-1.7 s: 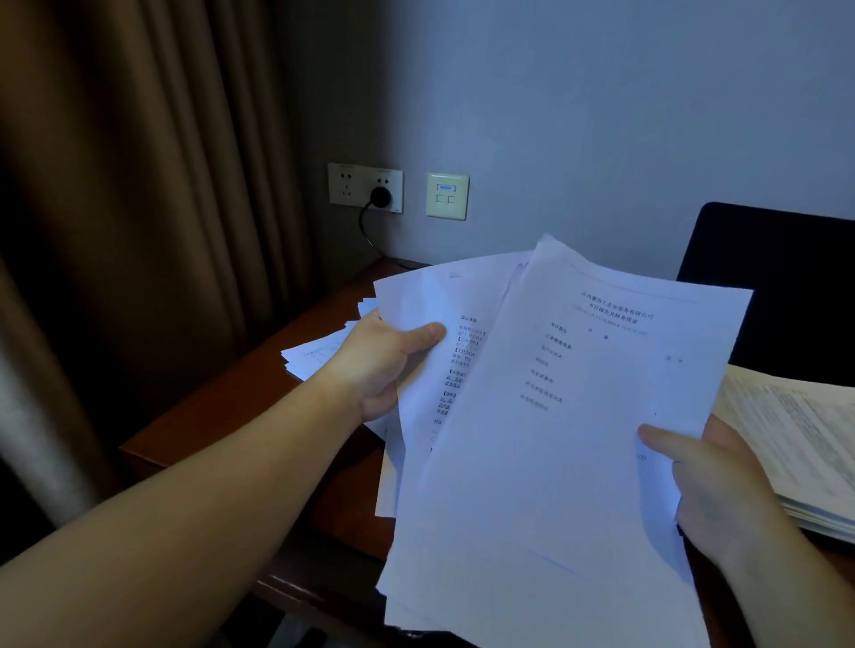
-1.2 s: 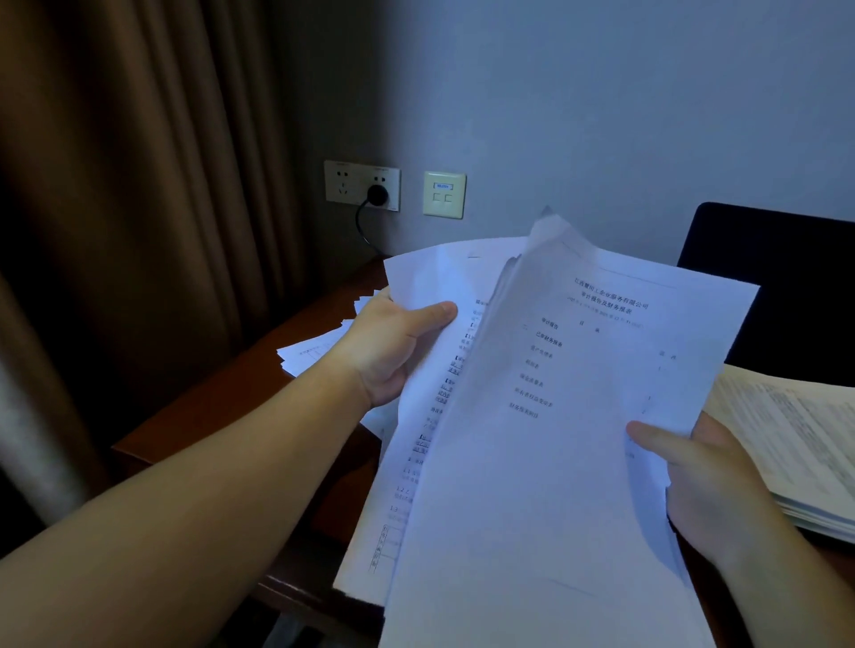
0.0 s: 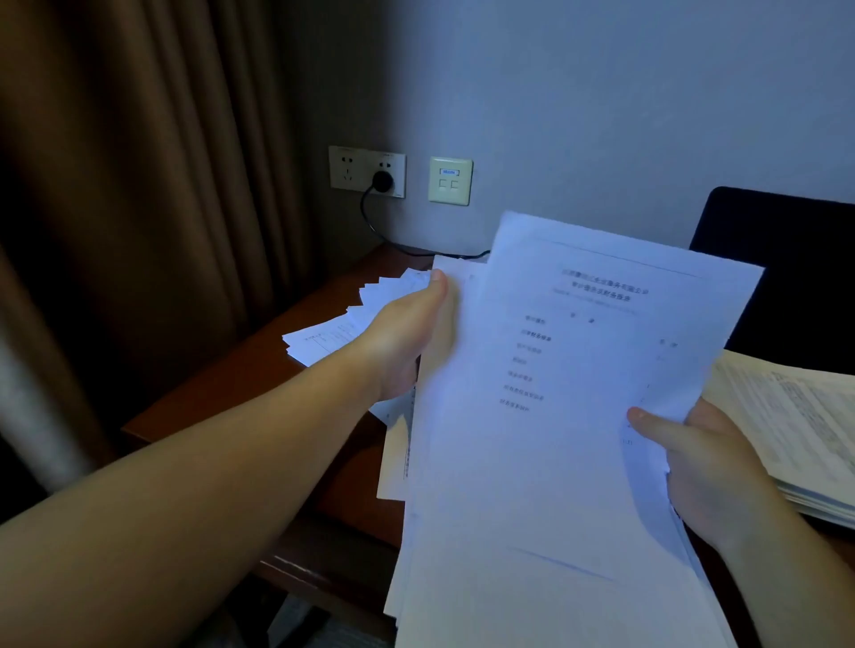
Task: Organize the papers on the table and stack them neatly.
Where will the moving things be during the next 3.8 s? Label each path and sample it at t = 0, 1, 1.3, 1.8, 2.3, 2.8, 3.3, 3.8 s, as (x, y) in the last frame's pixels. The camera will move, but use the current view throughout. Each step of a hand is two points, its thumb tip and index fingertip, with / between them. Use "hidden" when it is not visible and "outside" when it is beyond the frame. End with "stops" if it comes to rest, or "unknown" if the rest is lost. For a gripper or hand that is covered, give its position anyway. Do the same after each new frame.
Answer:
sheaf of papers with contents page: (568, 434) (569, 426) (557, 427) (582, 263) (589, 273) (614, 261) (603, 290) (603, 304)
left hand: (446, 271)/(456, 294) (416, 380)/(437, 357) (454, 419)/(476, 377) (488, 279)/(489, 249) (503, 226)/(491, 215) (513, 273)/(510, 237) (511, 310)/(515, 299) (512, 374)/(504, 358)
right hand: (627, 414)/(624, 370) (642, 410)/(650, 372) (633, 406)/(637, 370) (680, 269)/(705, 228) (716, 224)/(758, 181) (693, 269)/(726, 242) (666, 346)/(677, 325) (680, 393)/(671, 395)

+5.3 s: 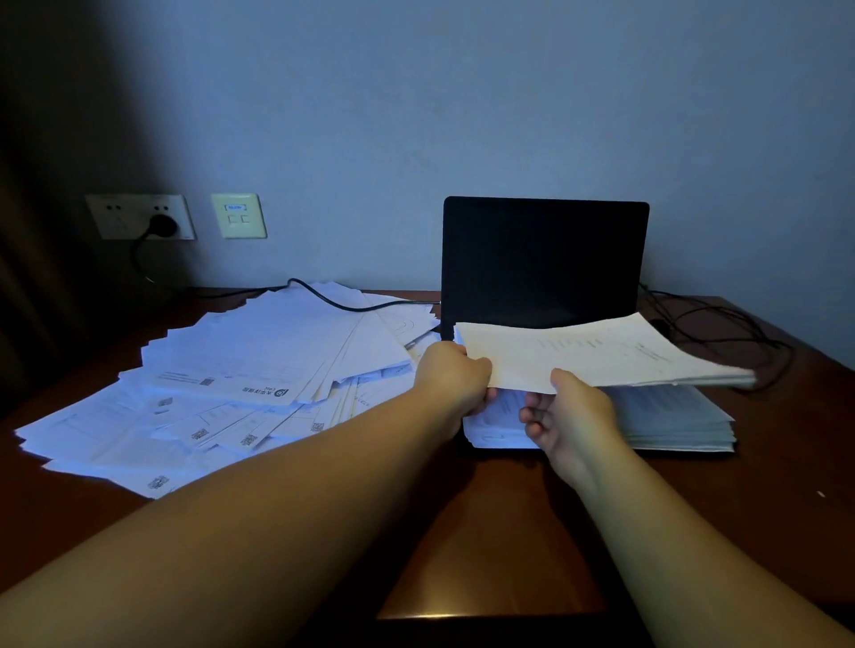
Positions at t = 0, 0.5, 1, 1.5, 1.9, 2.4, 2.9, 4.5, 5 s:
sheaf of papers with contents page: (588, 354) (582, 373) stops
sheaf of papers with CPIC letterhead: (281, 345) (281, 345) (281, 345) (281, 345) (281, 345) (305, 344) (306, 340) (373, 325) (336, 333)
left hand: (471, 370)/(486, 370) (473, 383)/(477, 397) (333, 374)/(330, 343) (298, 401)/(307, 342) (296, 399)/(312, 379) (292, 403)/(296, 373) (286, 381)/(282, 340) (242, 401)/(162, 369) (298, 384)/(299, 376)
right hand: (551, 382)/(527, 384) (504, 393)/(462, 449) (363, 361)/(350, 361) (356, 361)/(366, 288) (381, 348)/(392, 308) (381, 359)/(396, 321) (354, 340)/(365, 328) (354, 385)/(360, 354) (328, 404)/(321, 358)

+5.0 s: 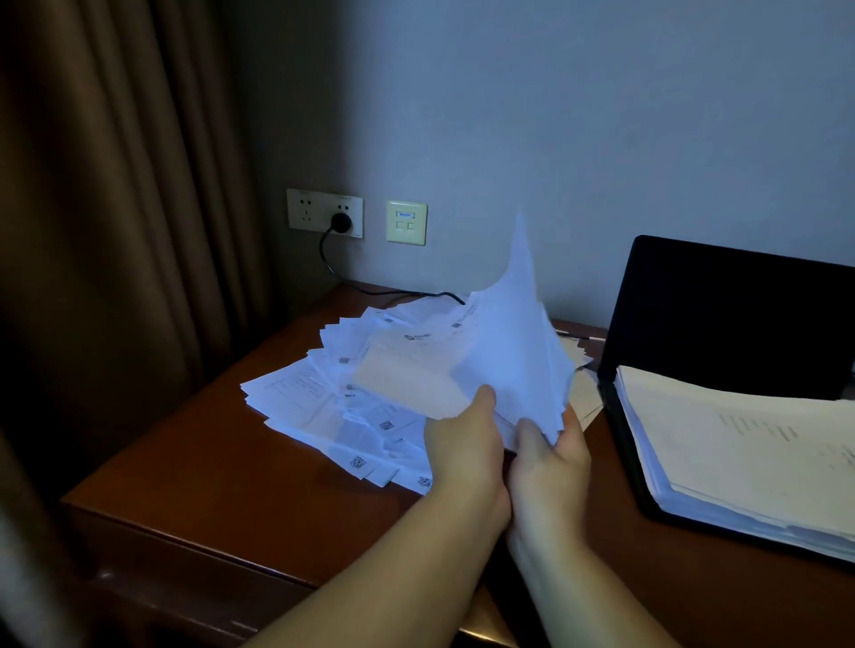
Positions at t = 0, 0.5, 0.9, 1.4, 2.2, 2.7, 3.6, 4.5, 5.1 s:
sheaf of papers with CPIC letterhead: (488, 350) (461, 350) (515, 330) (497, 325) (487, 385) (496, 400) (508, 401) (501, 405) (498, 398)
left hand: (494, 401)/(492, 393) (470, 386)/(460, 372) (441, 355)/(430, 335) (464, 381)/(457, 371) (414, 394)/(415, 366) (422, 402)/(435, 373) (435, 392)/(433, 370) (414, 381)/(418, 362) (419, 395)/(426, 379)
right hand: (523, 428)/(527, 383) (506, 417)/(503, 386) (524, 430)/(532, 395) (481, 426)/(490, 400) (569, 392)/(562, 376) (589, 402)/(587, 392) (592, 409)/(589, 389) (581, 414)/(578, 388) (584, 410)/(581, 388)

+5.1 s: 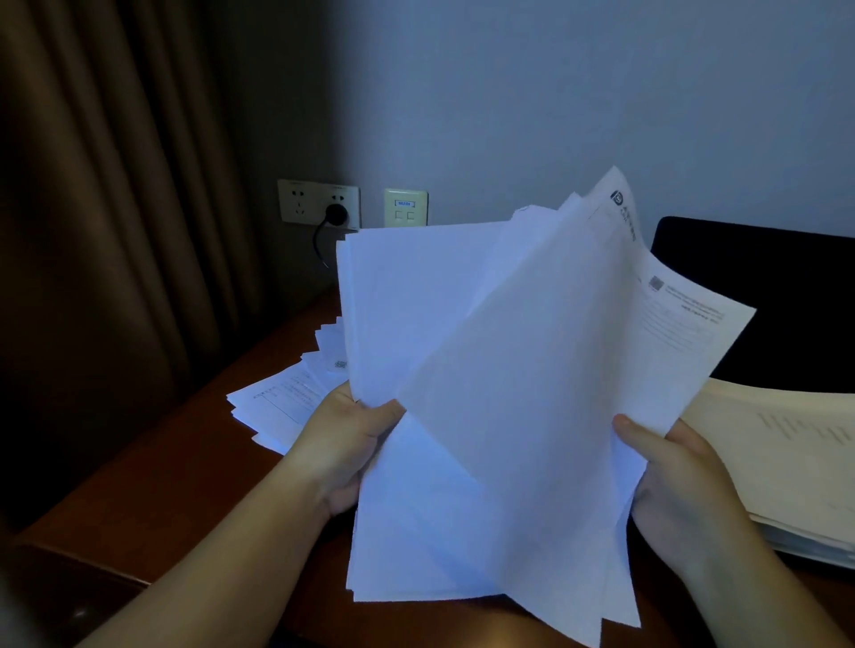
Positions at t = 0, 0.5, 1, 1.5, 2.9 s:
sheaf of papers with CPIC letterhead: (514, 408) (529, 430) (529, 404) (523, 434) (527, 406)
left hand: (424, 406)/(431, 387) (403, 393)/(417, 375) (388, 369)/(399, 361) (399, 375)/(409, 368) (392, 373)/(389, 356)
right hand: (612, 418)/(607, 392) (622, 423)/(622, 410) (622, 428)/(630, 412) (598, 438)/(599, 406) (613, 427)/(618, 397)

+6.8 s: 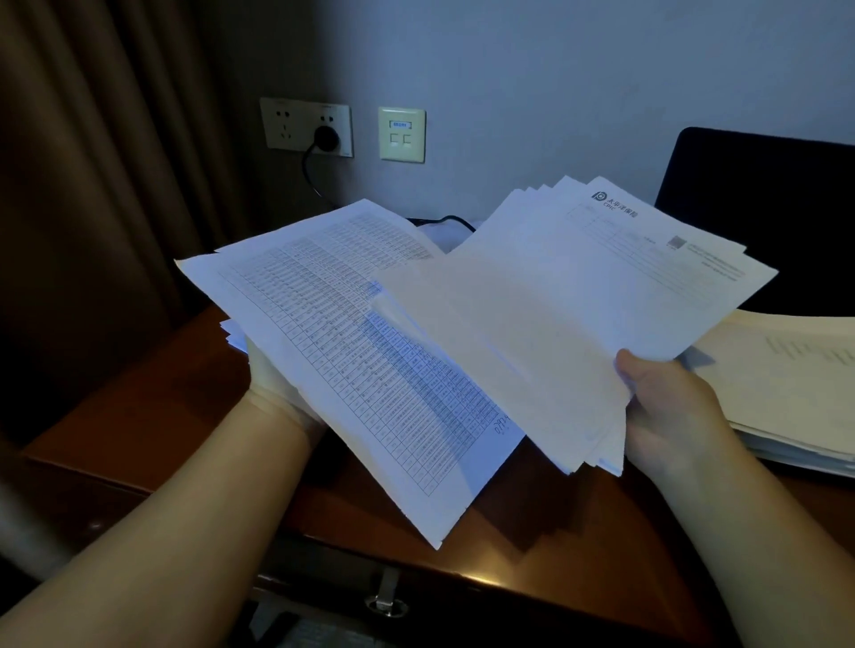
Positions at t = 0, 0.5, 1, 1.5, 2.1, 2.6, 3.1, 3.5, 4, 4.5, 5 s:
sheaf of papers with CPIC letterhead: hidden hidden (516, 330) (499, 361) (543, 202) (548, 193) (545, 266) (539, 273) (540, 284) (537, 276) (551, 273)

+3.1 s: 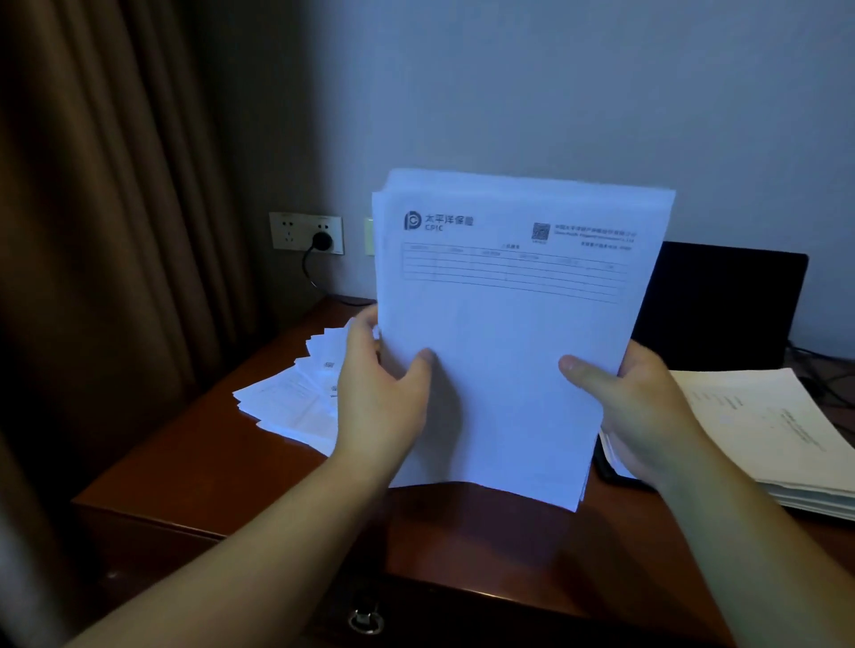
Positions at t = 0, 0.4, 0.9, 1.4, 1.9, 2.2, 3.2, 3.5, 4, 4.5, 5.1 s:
sheaf of papers with CPIC letterhead: (505, 337) (500, 343) (501, 352) (500, 345) (511, 342) (665, 329) (689, 405) (698, 419) (700, 408) stops
left hand: (423, 352)/(394, 309) (430, 350)/(390, 308) (437, 241)/(426, 182) (436, 410)/(411, 351) (455, 368)/(458, 329) (549, 341)/(528, 329) (610, 416)/(619, 423) (610, 407)/(604, 409) (474, 370)/(458, 330) (387, 353)/(388, 338) (365, 346)/(370, 341)
right hand: (560, 359)/(558, 328) (563, 376)/(551, 353) (557, 352)/(560, 322) (547, 401)/(543, 386) (603, 366)/(606, 418) (684, 378)/(666, 393) (724, 412)/(688, 445) (661, 425)/(655, 466) (500, 376)/(513, 334) (424, 365)/(434, 346) (398, 367)/(417, 353)

